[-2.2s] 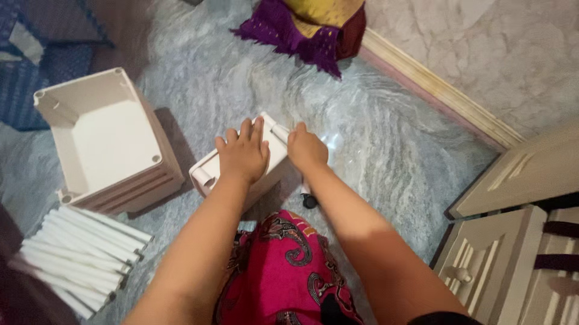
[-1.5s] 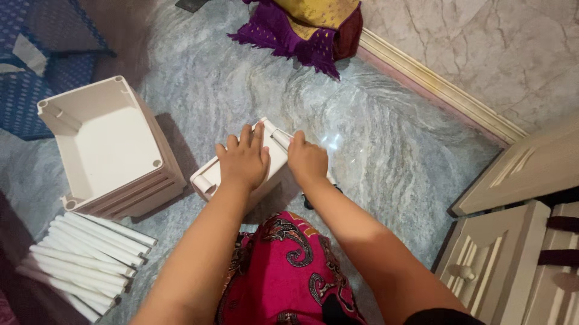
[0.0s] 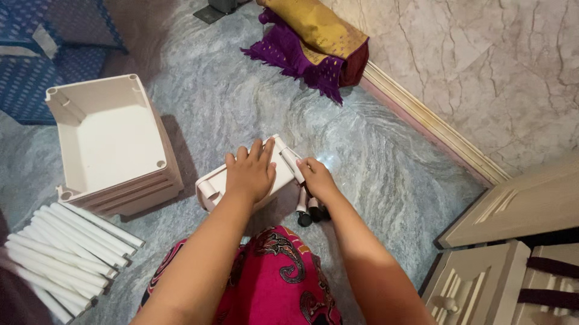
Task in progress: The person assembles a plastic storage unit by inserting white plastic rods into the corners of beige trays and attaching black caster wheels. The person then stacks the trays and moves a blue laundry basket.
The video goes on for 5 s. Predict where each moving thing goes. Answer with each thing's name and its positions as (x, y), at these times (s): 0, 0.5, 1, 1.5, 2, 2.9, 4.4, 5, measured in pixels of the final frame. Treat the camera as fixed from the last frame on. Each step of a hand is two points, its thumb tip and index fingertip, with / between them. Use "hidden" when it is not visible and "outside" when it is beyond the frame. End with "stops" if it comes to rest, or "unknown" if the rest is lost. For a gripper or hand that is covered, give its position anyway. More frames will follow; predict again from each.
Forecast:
beige plastic tray: (251, 179) (251, 179) (250, 181) (250, 181) (251, 178) (246, 177) (231, 188) (236, 203)
black caster wheel with white stem: (295, 163) (300, 175) (296, 165) (299, 169) (303, 170) (313, 180) (324, 196) (331, 194)
left hand: (272, 165)/(269, 139) (274, 166)/(271, 139) (272, 165)/(269, 138) (274, 166)/(271, 140) (274, 166)/(271, 139) (273, 165)/(271, 138) (306, 231)/(307, 213) (247, 231)/(254, 232)
right hand: (298, 160)/(298, 167) (300, 161)/(297, 171) (294, 167)/(304, 166) (294, 176)/(305, 169) (300, 183)/(308, 171) (306, 191)/(321, 185) (316, 211)/(332, 200) (275, 164)/(268, 171)

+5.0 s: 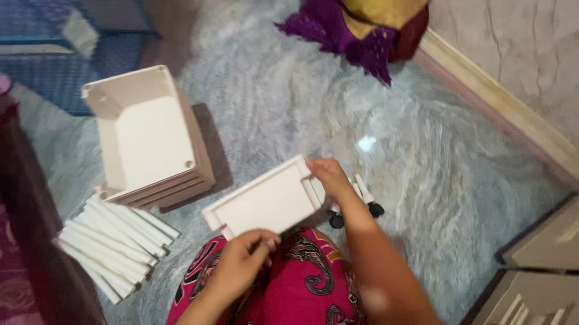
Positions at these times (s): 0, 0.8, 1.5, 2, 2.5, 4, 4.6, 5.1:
beige plastic tray: (266, 200) (215, 182) (161, 121) (143, 110) (148, 114) (148, 123) stops
black caster wheel with white stem: (367, 197) (367, 197) (367, 197) (367, 197) (367, 197) (367, 197) (362, 198) (344, 194)
left hand: (271, 241)/(278, 242) (237, 237)/(200, 213) (100, 160)/(114, 156) (96, 166)/(115, 157) (115, 174)/(132, 165) (184, 218)/(178, 204) (337, 207)/(330, 199) (334, 205)/(331, 204)
right hand: (307, 163)/(300, 170) (171, 137)/(184, 107) (224, 135)/(227, 137) (203, 112)/(208, 115) (209, 121)/(213, 118) (280, 150)/(283, 146) (363, 205)/(377, 208) (339, 202)/(344, 203)

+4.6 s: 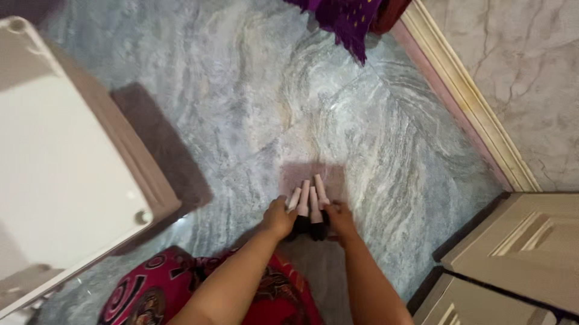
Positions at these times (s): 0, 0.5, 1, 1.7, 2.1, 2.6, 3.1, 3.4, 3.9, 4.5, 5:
beige plastic tray: (59, 172) (59, 172) (59, 172) (59, 172) (59, 172) (59, 172) (59, 172) (39, 151) outside outside hidden
stack of beige plastic trays: (127, 167) (127, 167) (127, 167) (127, 167) (127, 167) (127, 167) (127, 167) (156, 206) (105, 278) outside hidden
black caster wheel with white stem: (322, 197) (304, 195) (262, 175) outside outside (53, 316) outside outside outside hidden hidden
bunch of black caster wheels with white stems: (306, 210) (292, 209) (227, 217) outside outside outside outside outside outside hidden hidden
left hand: (295, 210)/(285, 197) (293, 209)/(288, 205) (225, 216)/(226, 194) outside outside outside (69, 317)/outside (74, 295)/(37, 295) outside outside unknown
right hand: (324, 207)/(334, 204) (299, 206)/(302, 202) (266, 189)/(255, 177) outside outside/(66, 316) outside/(81, 295) (142, 170)/(154, 159) (166, 181)/(159, 132) (146, 197)/(134, 157) (39, 217)/(42, 146) unknown

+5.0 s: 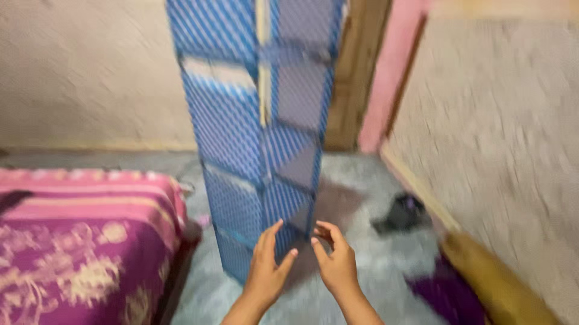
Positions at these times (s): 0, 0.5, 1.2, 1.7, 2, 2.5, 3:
blue polka-dot laundry rack: (258, 135) (258, 135) (267, 93) (265, 59) (256, 78) (281, 90) (300, 93)
left hand: (294, 252)/(278, 221) (260, 116)/(248, 88) (260, 90)/(250, 64) (269, 42)/(258, 13) outside (220, 43)/(226, 47) (255, 37)/(261, 39)
right hand: (313, 240)/(318, 224) (271, 115)/(277, 105) (285, 83)/(291, 94) (305, 51)/(306, 69) (299, 81)/(303, 97) (323, 114)/(323, 110) (344, 92)/(343, 90)

